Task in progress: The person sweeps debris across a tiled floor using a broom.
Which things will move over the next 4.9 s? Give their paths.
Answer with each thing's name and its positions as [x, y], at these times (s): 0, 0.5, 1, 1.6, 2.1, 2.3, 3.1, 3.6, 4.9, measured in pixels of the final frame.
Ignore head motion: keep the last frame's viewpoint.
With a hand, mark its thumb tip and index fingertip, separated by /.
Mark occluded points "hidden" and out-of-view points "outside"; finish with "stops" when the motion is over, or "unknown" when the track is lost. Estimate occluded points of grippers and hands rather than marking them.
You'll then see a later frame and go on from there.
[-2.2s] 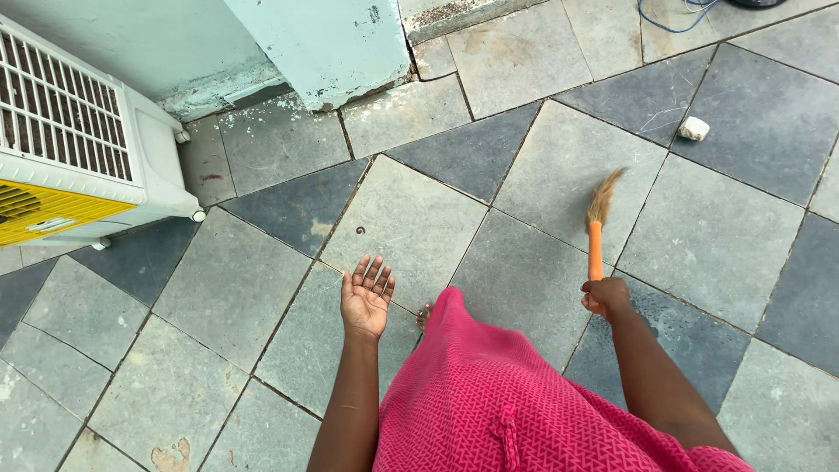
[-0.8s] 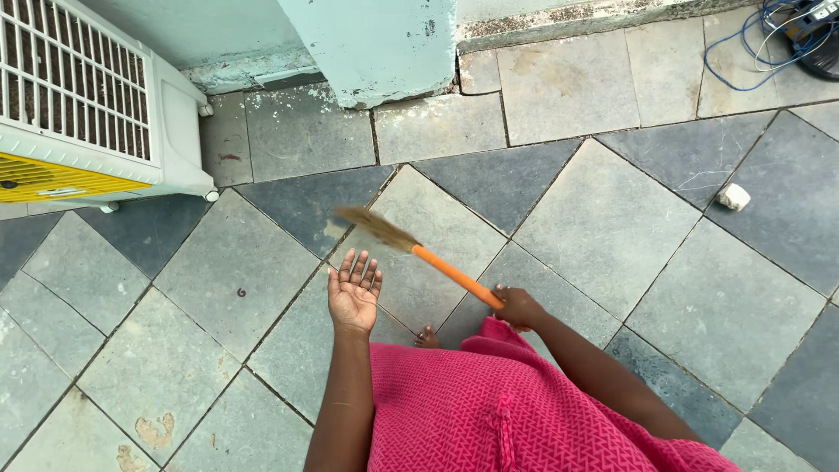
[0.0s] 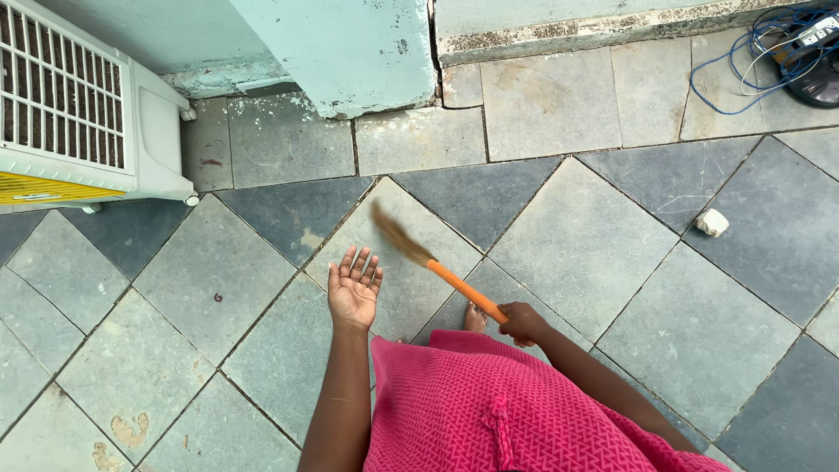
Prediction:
grass broom with orange handle: [440, 270] [574, 198] [449, 212] [434, 191] [450, 158] [485, 156] [396, 166] [334, 193] [341, 333]
left hand: [330, 264]/[354, 248] [323, 259]/[347, 242] [315, 209]/[340, 197] [277, 191]/[302, 178] [252, 190]/[275, 175] [241, 214]/[262, 197] [245, 310]/[255, 284] [247, 358]/[252, 330] [211, 444]/[222, 415]
right hand: [503, 329]/[502, 310] [561, 259]/[567, 259] [520, 285]/[519, 261] [463, 254]/[467, 250] [483, 236]/[489, 220] [478, 199]/[486, 200] [426, 205]/[432, 200] [415, 221]/[412, 211] [397, 344]/[402, 337]

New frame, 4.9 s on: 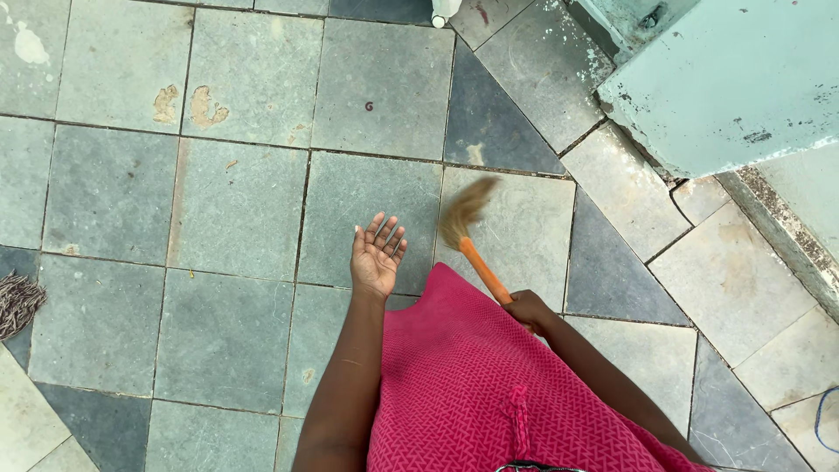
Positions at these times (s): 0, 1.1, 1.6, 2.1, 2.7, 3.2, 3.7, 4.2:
grass broom with orange handle: [472, 254] [505, 261] [485, 318] [501, 308] [380, 285] [508, 320] [496, 219] [509, 219]
left hand: [358, 227]/[383, 217] [360, 306]/[384, 291] [300, 299]/[327, 287] [266, 292]/[294, 283] [257, 286]/[285, 276] [256, 275]/[284, 265] [305, 226]/[331, 215] [351, 209]/[377, 200]
right hand: [505, 313]/[508, 310] [542, 352]/[545, 327] [478, 368]/[484, 370] [474, 389]/[487, 377] [415, 385]/[430, 357] [482, 348]/[485, 351] [520, 317]/[531, 287] [551, 275]/[549, 269]

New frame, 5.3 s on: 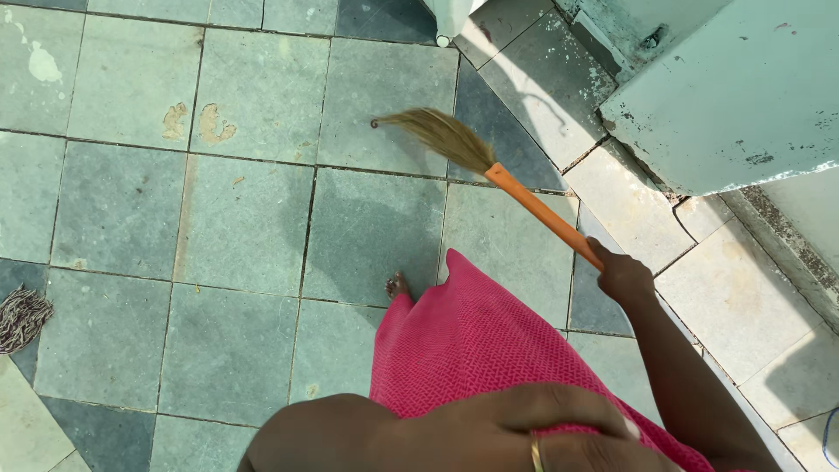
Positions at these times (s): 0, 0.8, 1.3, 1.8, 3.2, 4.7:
grass broom with orange handle: [505, 181] [474, 176] [562, 199] [528, 174] [444, 192] [432, 183]
right hand: [610, 277]/[593, 240] [564, 257]/[560, 228] [569, 227]/[574, 234] [590, 251]/[588, 233] [477, 226]/[481, 222] [452, 230]/[459, 223]

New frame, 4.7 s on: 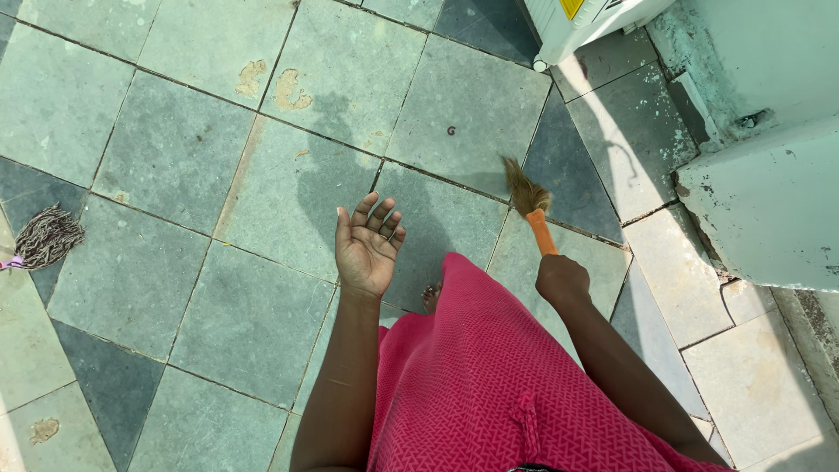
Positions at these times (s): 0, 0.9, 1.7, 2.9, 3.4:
grass broom with orange handle: [537, 223] [532, 255] [679, 304] [681, 301] [675, 226]
left hand: [338, 211]/[373, 200] [346, 209]/[379, 199] [388, 183]/[424, 182] [531, 204]/[565, 204] [558, 186]/[590, 189]
right hand: [548, 276]/[554, 269] [529, 295]/[532, 299] [639, 348]/[641, 350] [650, 344]/[653, 346] [668, 323]/[680, 302]

